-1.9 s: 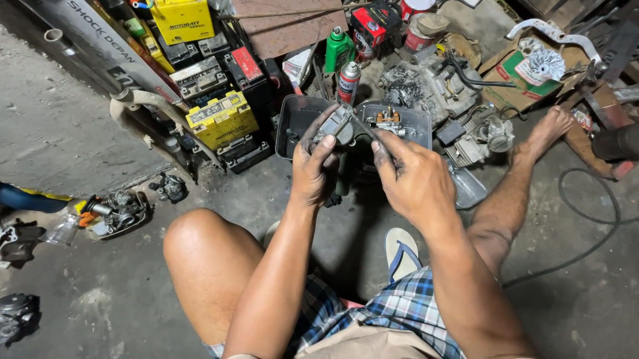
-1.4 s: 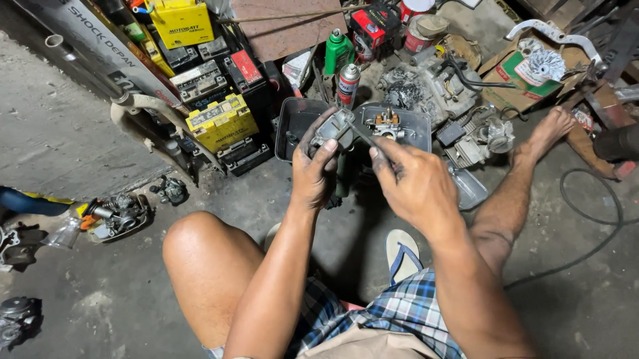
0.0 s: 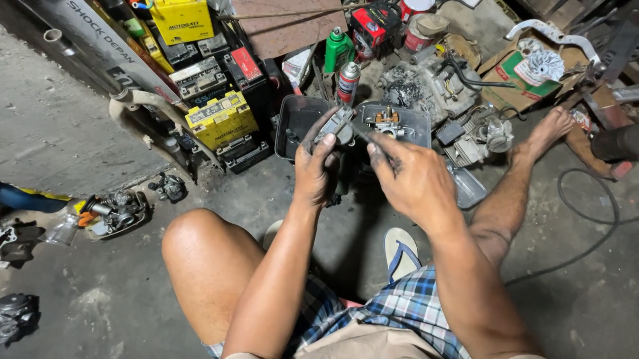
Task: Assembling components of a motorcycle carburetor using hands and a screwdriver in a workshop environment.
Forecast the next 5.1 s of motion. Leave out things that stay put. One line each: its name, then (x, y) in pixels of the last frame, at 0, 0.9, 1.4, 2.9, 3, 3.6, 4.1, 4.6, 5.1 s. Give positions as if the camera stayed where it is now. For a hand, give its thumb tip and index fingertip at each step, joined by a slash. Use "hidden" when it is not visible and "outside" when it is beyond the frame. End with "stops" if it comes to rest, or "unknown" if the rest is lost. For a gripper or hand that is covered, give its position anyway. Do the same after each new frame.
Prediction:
thin metal file with dark handle: (371, 141) (372, 140) (365, 150) (366, 142) (364, 144) (357, 152) stops
right hand: (379, 152)/(373, 136) (381, 152)/(375, 138) (368, 159)/(361, 143) (373, 155)/(369, 137) (371, 157)/(365, 139) (363, 167)/(358, 149) stops

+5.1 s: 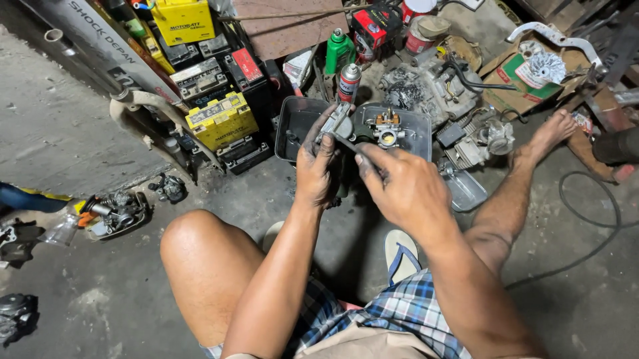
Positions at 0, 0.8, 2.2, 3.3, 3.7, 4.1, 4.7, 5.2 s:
thin metal file with dark handle: (359, 152) (361, 148) (362, 151) (362, 150) (367, 148) (366, 149) (370, 143) (364, 149)
right hand: (366, 167)/(362, 150) (365, 158)/(360, 143) (369, 161)/(365, 146) (368, 160)/(364, 147) (373, 159)/(370, 142) (372, 162)/(368, 144) (376, 154)/(372, 137) (369, 157)/(364, 144)

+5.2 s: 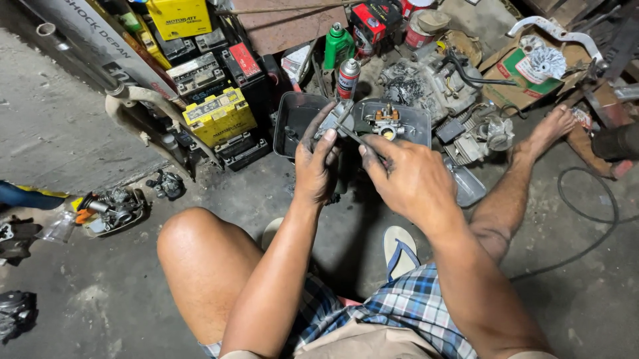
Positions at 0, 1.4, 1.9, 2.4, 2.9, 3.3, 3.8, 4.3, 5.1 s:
silver carburetor float bowl: (337, 120) (340, 121) (340, 120) (341, 120) (337, 122) (336, 126) (345, 124) (356, 132) (360, 130)
thin metal file with dark handle: (364, 145) (372, 140) (371, 134) (372, 131) (373, 135) (390, 139) (384, 139) (398, 134) (401, 130)
left hand: (337, 123)/(334, 93) (334, 123)/(333, 97) (337, 124)/(335, 97) (335, 125)/(336, 97) (329, 129)/(334, 105) (321, 126)/(344, 106) (324, 121)/(340, 108) (332, 118)/(354, 133) (340, 120)/(351, 125)
right hand: (369, 153)/(365, 140) (375, 157)/(373, 140) (378, 149)/(374, 132) (377, 146)/(375, 129) (378, 150)/(374, 132) (382, 134)/(379, 124) (380, 135)/(370, 145) (368, 134)/(373, 122) (366, 129)/(373, 120)

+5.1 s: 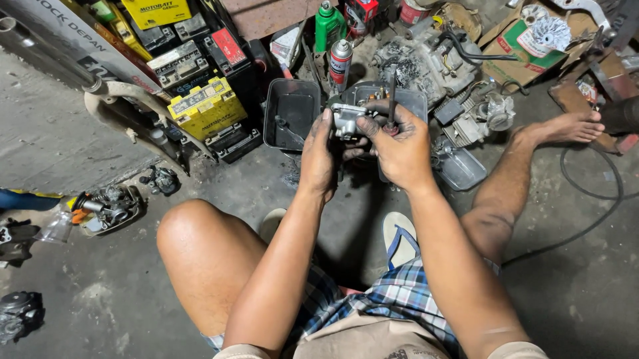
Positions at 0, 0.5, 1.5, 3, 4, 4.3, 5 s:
silver carburetor float bowl: (349, 120) (347, 117) (320, 97) (313, 97) (288, 117) (293, 117) (295, 118)
thin metal file with dark handle: (391, 118) (394, 112) (383, 126) (349, 131) (337, 148) (340, 150) (336, 142)
left hand: (327, 110)/(340, 114) (316, 114)/(333, 115) (303, 110)/(316, 110) (321, 116)/(299, 94) (289, 108)/(284, 98) (302, 108)/(296, 92) (300, 108)/(292, 100)
right hand: (355, 118)/(362, 108) (366, 112)/(372, 104) (388, 107)/(362, 114) (349, 135)/(340, 125) (338, 152)/(324, 150) (341, 150)/(327, 150) (335, 144)/(334, 158)

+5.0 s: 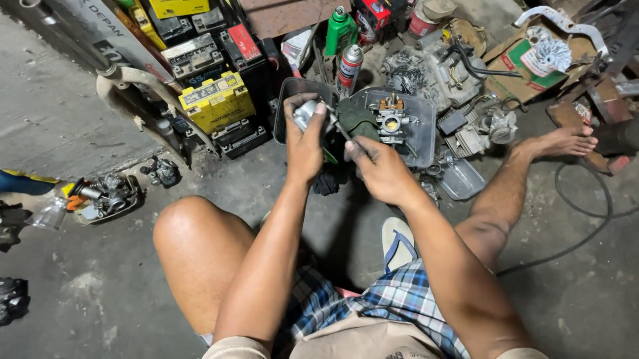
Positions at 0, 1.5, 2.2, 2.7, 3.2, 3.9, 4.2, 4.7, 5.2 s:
silver carburetor float bowl: (310, 116) (318, 108) (312, 106) (320, 106) (331, 94) (356, 113) (354, 114) (350, 119) (347, 119)
carburetor body with copper floats: (390, 117) (394, 110) (392, 114) (402, 101) (424, 86) (409, 84) (408, 79) (402, 68) (422, 60)
left hand: (317, 106)/(309, 98) (289, 97)/(333, 102) (278, 99)/(332, 105) (290, 94)/(337, 111) (332, 104)/(323, 100) (360, 122)/(351, 117) (360, 120)/(349, 119) (357, 122)/(347, 124) (355, 122)/(342, 127)
right hand: (349, 143)/(346, 157) (385, 126)/(407, 104) (383, 128)/(408, 103) (389, 121)/(420, 91) (406, 106)/(446, 84) (391, 107)/(431, 85) (388, 102)/(428, 83) (381, 93)/(418, 79) (399, 87)/(440, 76)

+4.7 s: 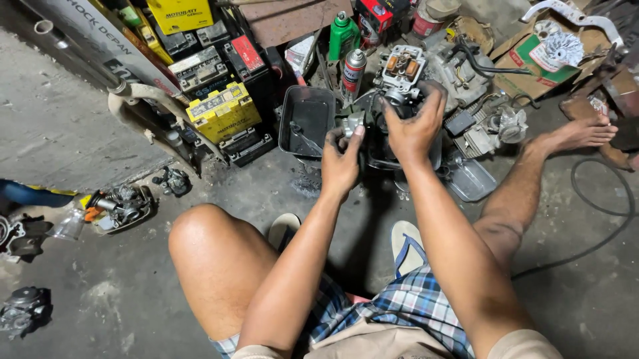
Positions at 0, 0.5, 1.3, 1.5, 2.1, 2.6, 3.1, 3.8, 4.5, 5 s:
silver carburetor float bowl: (351, 127) (349, 127) (338, 121) (341, 123) (342, 118) (354, 106) (371, 115) (372, 130) stops
carburetor body with copper floats: (400, 77) (420, 68) (434, 76) (435, 74) (457, 73) (416, 103) (385, 140) (386, 151) stops
left hand: (359, 130)/(350, 132) (358, 129)/(344, 134) (350, 124)/(337, 121) (356, 123)/(351, 124) (355, 114)/(346, 117) (373, 115)/(345, 102) (379, 127)/(360, 96) (384, 142)/(366, 115) (374, 132)/(357, 108) (378, 134)/(361, 110)
right hand: (382, 100)/(419, 85) (399, 94)/(441, 81) (405, 99)/(449, 93) (405, 98)/(451, 92) (432, 99)/(477, 87) (402, 128)/(442, 106) (374, 157)/(401, 130) (376, 167)/(401, 139) (369, 165)/(398, 137) (370, 165)/(398, 138)

